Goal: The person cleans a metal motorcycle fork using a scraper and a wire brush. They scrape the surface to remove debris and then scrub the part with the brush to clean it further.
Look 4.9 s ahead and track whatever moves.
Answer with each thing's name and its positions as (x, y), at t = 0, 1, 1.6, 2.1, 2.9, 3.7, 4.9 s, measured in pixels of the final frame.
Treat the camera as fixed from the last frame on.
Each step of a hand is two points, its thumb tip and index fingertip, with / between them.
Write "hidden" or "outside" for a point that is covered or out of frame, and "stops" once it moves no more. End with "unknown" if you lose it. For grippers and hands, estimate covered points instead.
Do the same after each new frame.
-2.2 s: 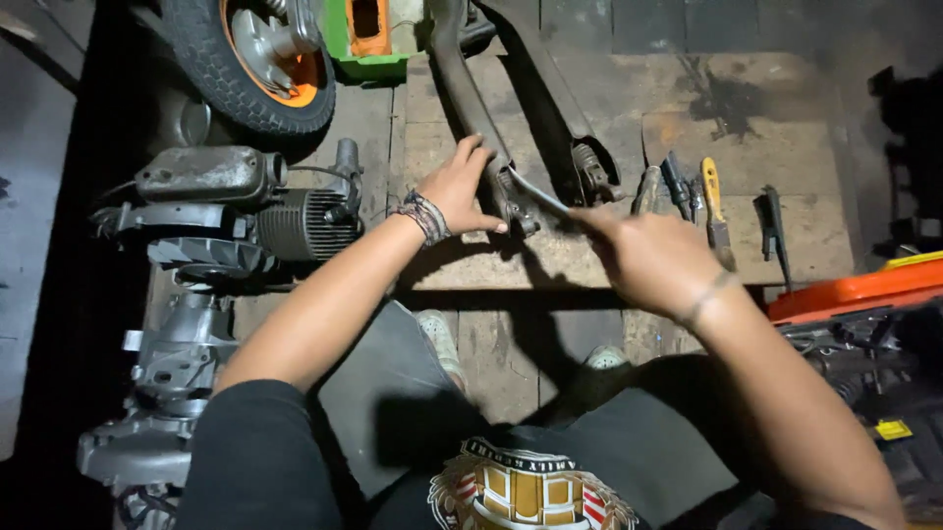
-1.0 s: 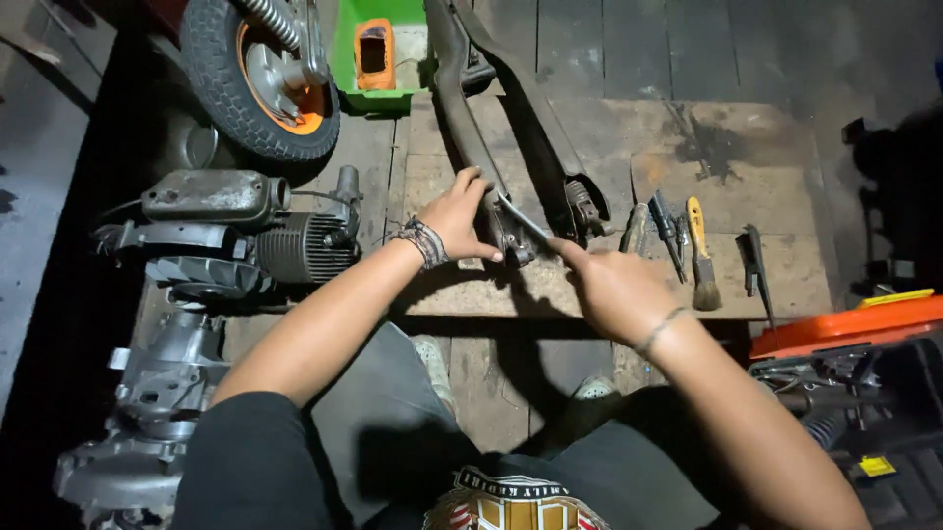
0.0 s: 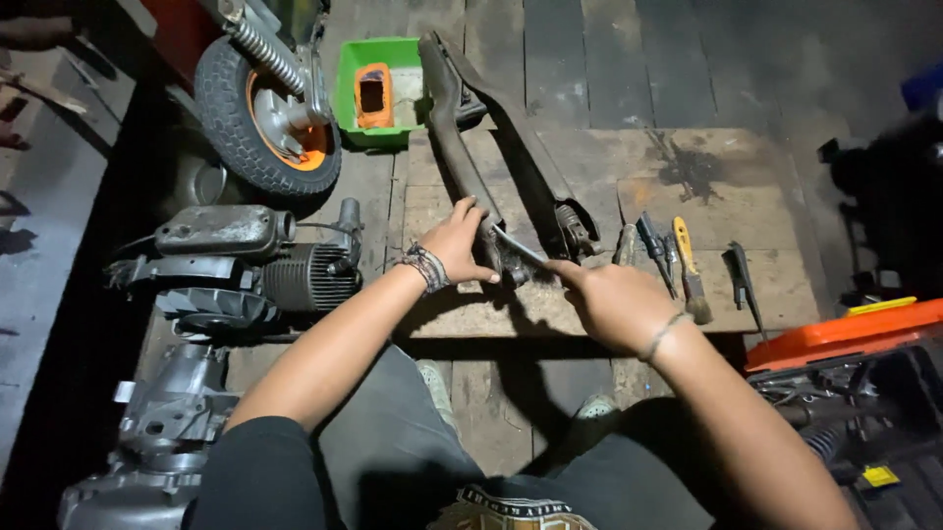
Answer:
wire brush with red handle: (536, 258) (525, 254) (527, 251) (536, 257) (529, 250) (589, 230) (592, 216)
left hand: (497, 283)/(485, 217) (496, 283)/(486, 216) (496, 284)/(483, 217) (496, 283)/(485, 217) (495, 283)/(483, 217) (496, 285)/(485, 218) (522, 241)/(518, 191)
right hand: (571, 298)/(556, 274) (556, 296)/(541, 265) (563, 294)/(545, 264) (571, 293)/(556, 269) (562, 287)/(544, 259) (628, 282)/(611, 243) (627, 246)/(614, 246)

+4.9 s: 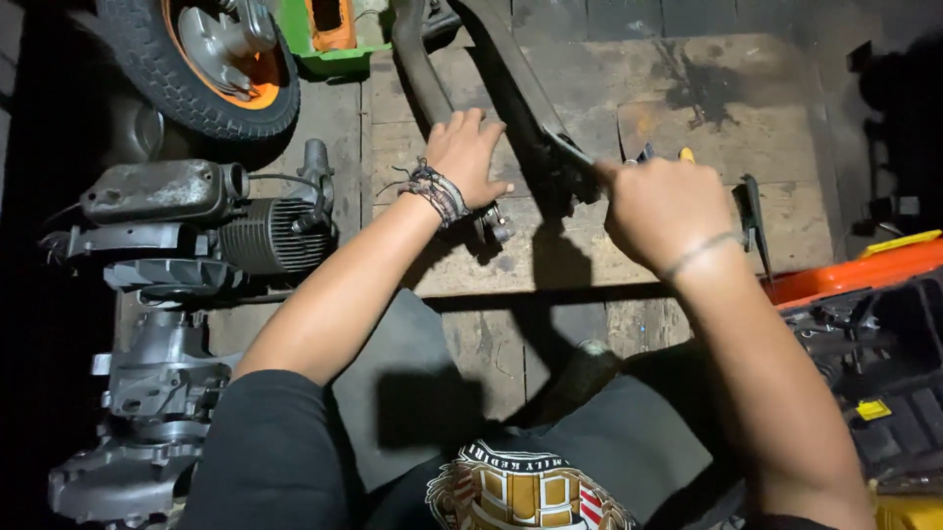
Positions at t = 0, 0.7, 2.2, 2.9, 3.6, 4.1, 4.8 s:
wire brush with red handle: (586, 162) (661, 142) (602, 146) (585, 159) (588, 152) (580, 155) (608, 125)
left hand: (507, 188)/(501, 128) (505, 176)/(491, 125) (476, 160)/(457, 127) (475, 159)/(456, 129) (477, 162)/(459, 132) (477, 166)/(463, 140) (475, 168)/(463, 139)
right hand: (627, 198)/(611, 197) (707, 202)/(692, 156) (634, 187)/(631, 167) (626, 189)/(617, 163) (621, 185)/(619, 161) (611, 183)/(609, 158) (650, 180)/(651, 151)

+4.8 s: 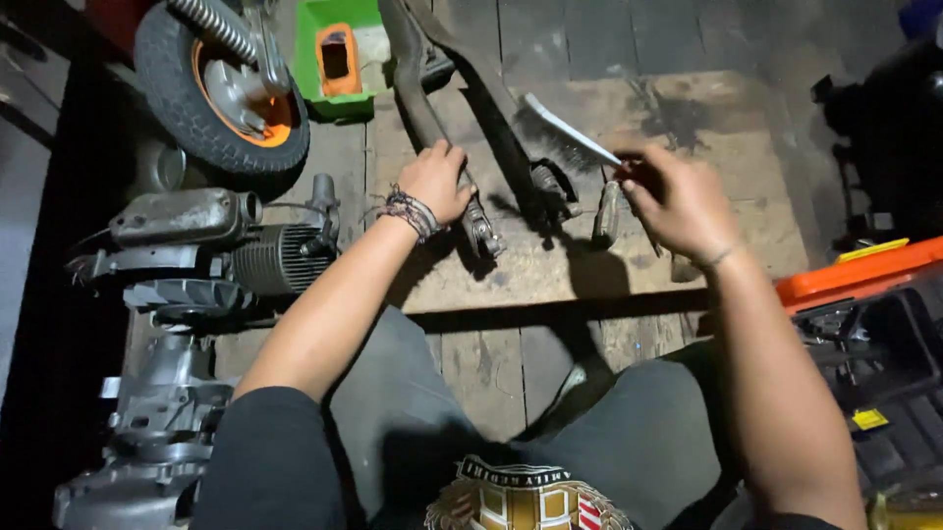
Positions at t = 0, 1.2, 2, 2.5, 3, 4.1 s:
wire brush with red handle: (585, 144) (564, 214) (558, 208) stops
left hand: (470, 189)/(458, 163) (507, 253)/(482, 197) (497, 253)/(482, 202) (497, 254)/(479, 202) (496, 252)/(483, 199) (505, 251)/(485, 195)
right hand: (625, 191)/(624, 165) (561, 287)/(569, 234) (546, 274)/(557, 229) (550, 282)/(558, 235) (550, 272)/(556, 228) (559, 277)/(565, 226)

